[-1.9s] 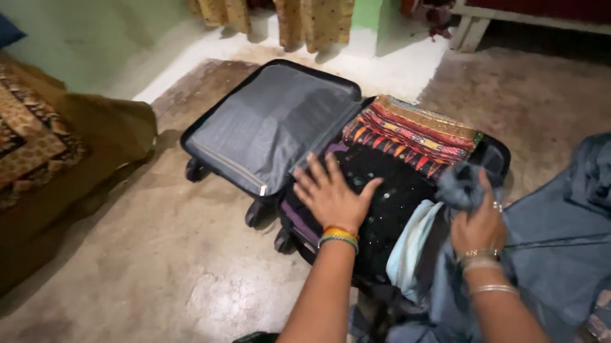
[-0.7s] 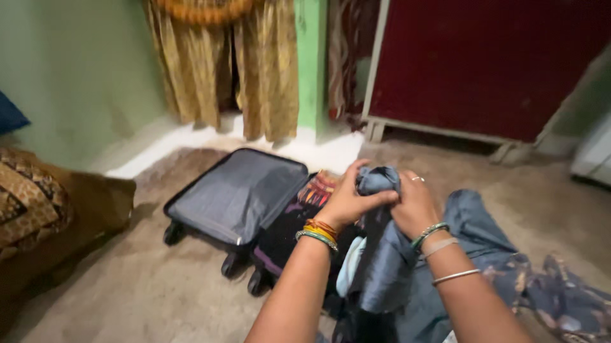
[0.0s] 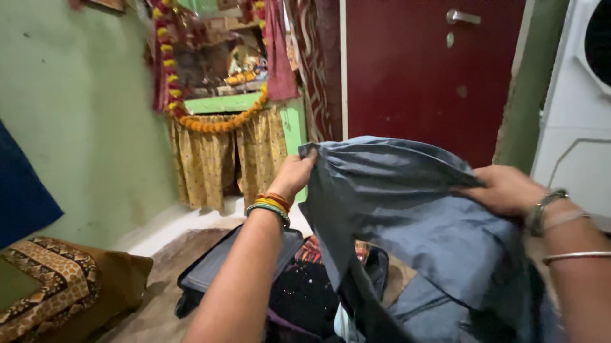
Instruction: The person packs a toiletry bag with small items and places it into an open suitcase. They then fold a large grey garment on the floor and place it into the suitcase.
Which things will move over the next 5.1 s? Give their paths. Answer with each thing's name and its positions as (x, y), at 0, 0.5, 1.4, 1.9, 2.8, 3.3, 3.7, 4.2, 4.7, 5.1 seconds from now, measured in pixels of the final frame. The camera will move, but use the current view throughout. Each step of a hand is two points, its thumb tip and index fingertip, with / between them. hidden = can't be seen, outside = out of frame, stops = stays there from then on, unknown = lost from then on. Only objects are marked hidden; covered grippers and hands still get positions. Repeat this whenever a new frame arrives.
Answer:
large grey garment: (420, 229) (428, 216) (380, 282) (354, 285) (316, 240) (372, 289) (369, 284) (364, 269) (374, 218) (388, 205)
left hand: (316, 149)/(319, 160) (320, 135)/(323, 139) (375, 179)/(371, 181) (298, 139)/(305, 145) (230, 127)/(226, 135) (381, 208)/(373, 213) (368, 197)/(361, 181) (362, 184)/(359, 164) (347, 105)/(349, 103) (337, 83)/(337, 79)
right hand: (458, 190)/(461, 189) (502, 150)/(487, 153) (414, 244)/(403, 241) (384, 265)/(385, 260) (338, 231)/(337, 228) (372, 214)/(361, 207) (381, 217)/(378, 211) (374, 206)/(371, 201) (393, 216)/(388, 212) (427, 196)/(444, 187)

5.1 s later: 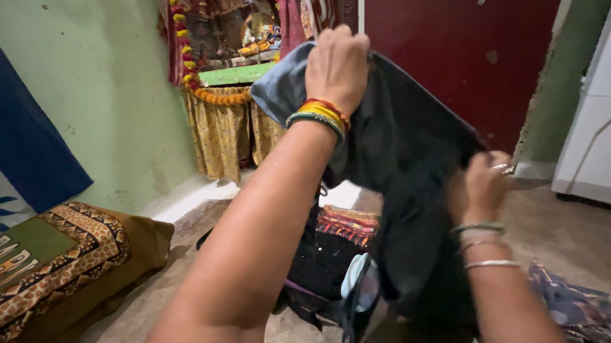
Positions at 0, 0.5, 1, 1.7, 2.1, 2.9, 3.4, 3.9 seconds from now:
large grey garment: (406, 181) (371, 166) (464, 129) (358, 287) (332, 290) (335, 299) (334, 296) (331, 270)
left hand: (358, 54)/(358, 50) (330, 21)/(334, 16) (303, 89)/(293, 78) (282, 225)/(273, 224) (281, 255)/(275, 241) (293, 262)/(291, 259) (320, 282)/(309, 286) (318, 241)/(319, 237)
right hand: (446, 174)/(464, 165) (389, 201)/(411, 184) (576, 121)/(586, 112) (424, 253)/(426, 247) (365, 287)/(376, 273) (346, 270)/(346, 250) (332, 248)/(336, 248) (330, 251)/(333, 243)

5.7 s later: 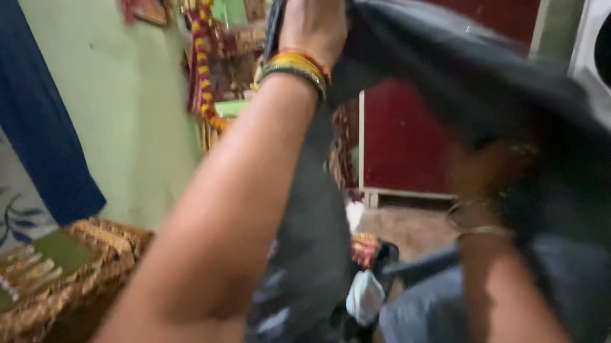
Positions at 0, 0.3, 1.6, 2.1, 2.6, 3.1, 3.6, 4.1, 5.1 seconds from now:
large grey garment: (420, 86) (332, 162) (251, 182) (279, 142) (282, 199) (341, 285) (274, 330) (275, 332) (307, 303)
right hand: (408, 157)/(430, 152) (386, 162)/(371, 184) (304, 187)/(305, 185) (270, 221)/(283, 210) (392, 216)/(390, 218) (382, 263)/(383, 263) (337, 319)/(342, 312) (337, 316)/(339, 310) (340, 264)/(347, 262)

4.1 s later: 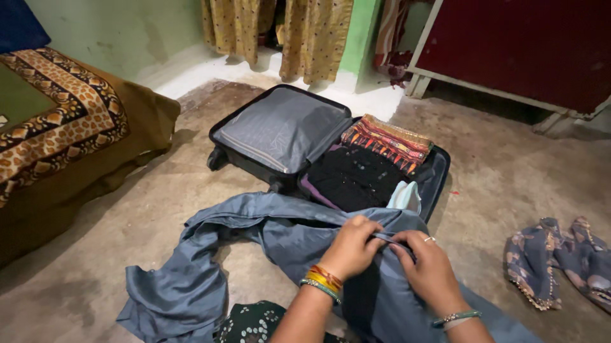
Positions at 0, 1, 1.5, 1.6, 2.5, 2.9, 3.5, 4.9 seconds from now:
large grey garment: (305, 248) (388, 260) (379, 225) (377, 233) (358, 227) (376, 234) (368, 249) (309, 262)
left hand: (381, 239)/(380, 230) (438, 127)/(464, 117) (318, 60)/(307, 34) (289, 53)/(281, 35) (238, 44)/(213, 37) (245, 100)/(223, 93) (258, 132)/(243, 127) (369, 213)/(370, 212)
right hand: (393, 247)/(397, 239) (439, 198)/(444, 192) (513, 204)/(525, 199) (505, 209)/(519, 201) (494, 216)/(494, 211) (546, 191)/(547, 185) (493, 223)/(481, 209) (432, 234)/(425, 227)

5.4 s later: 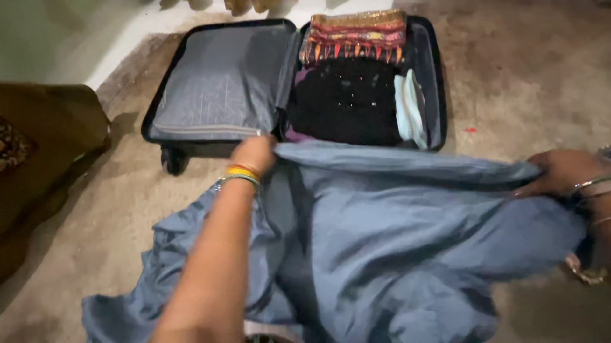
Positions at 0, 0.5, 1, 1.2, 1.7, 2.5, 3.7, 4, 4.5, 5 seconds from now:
large grey garment: (325, 238) (332, 187) (379, 198) (354, 233) (352, 238) (388, 181) (378, 181) (350, 124) (418, 51) (331, 86)
left hand: (273, 150)/(275, 144) (185, 84)/(187, 72) (306, 278)/(323, 250) (302, 303)/(311, 289) (316, 270)/(317, 255) outside unknown
right hand: (518, 194)/(524, 168) (511, 42)/(489, 50) outside (596, 282)/(600, 268) (578, 286)/(570, 277) outside outside outside outside outside

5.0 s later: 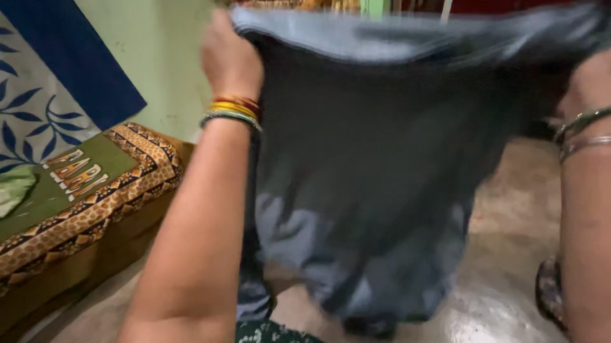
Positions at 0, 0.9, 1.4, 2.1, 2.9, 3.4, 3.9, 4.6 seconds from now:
large grey garment: (372, 162) (347, 321) (316, 306) (358, 233) (245, 248) (233, 190) (113, 158) (156, 248)
left hand: (228, 33)/(230, 27) (283, 266)/(282, 258) (333, 251)/(335, 243) (178, 137)/(175, 133) (225, 151)/(233, 120) outside outside outside/(94, 329)
right hand: (535, 106)/(534, 85) outside/(527, 325) (353, 265)/(350, 238) (492, 147)/(494, 127) (237, 116)/(256, 102) (336, 121)/(323, 85) (272, 53)/(271, 39) (319, 242)/(311, 230)

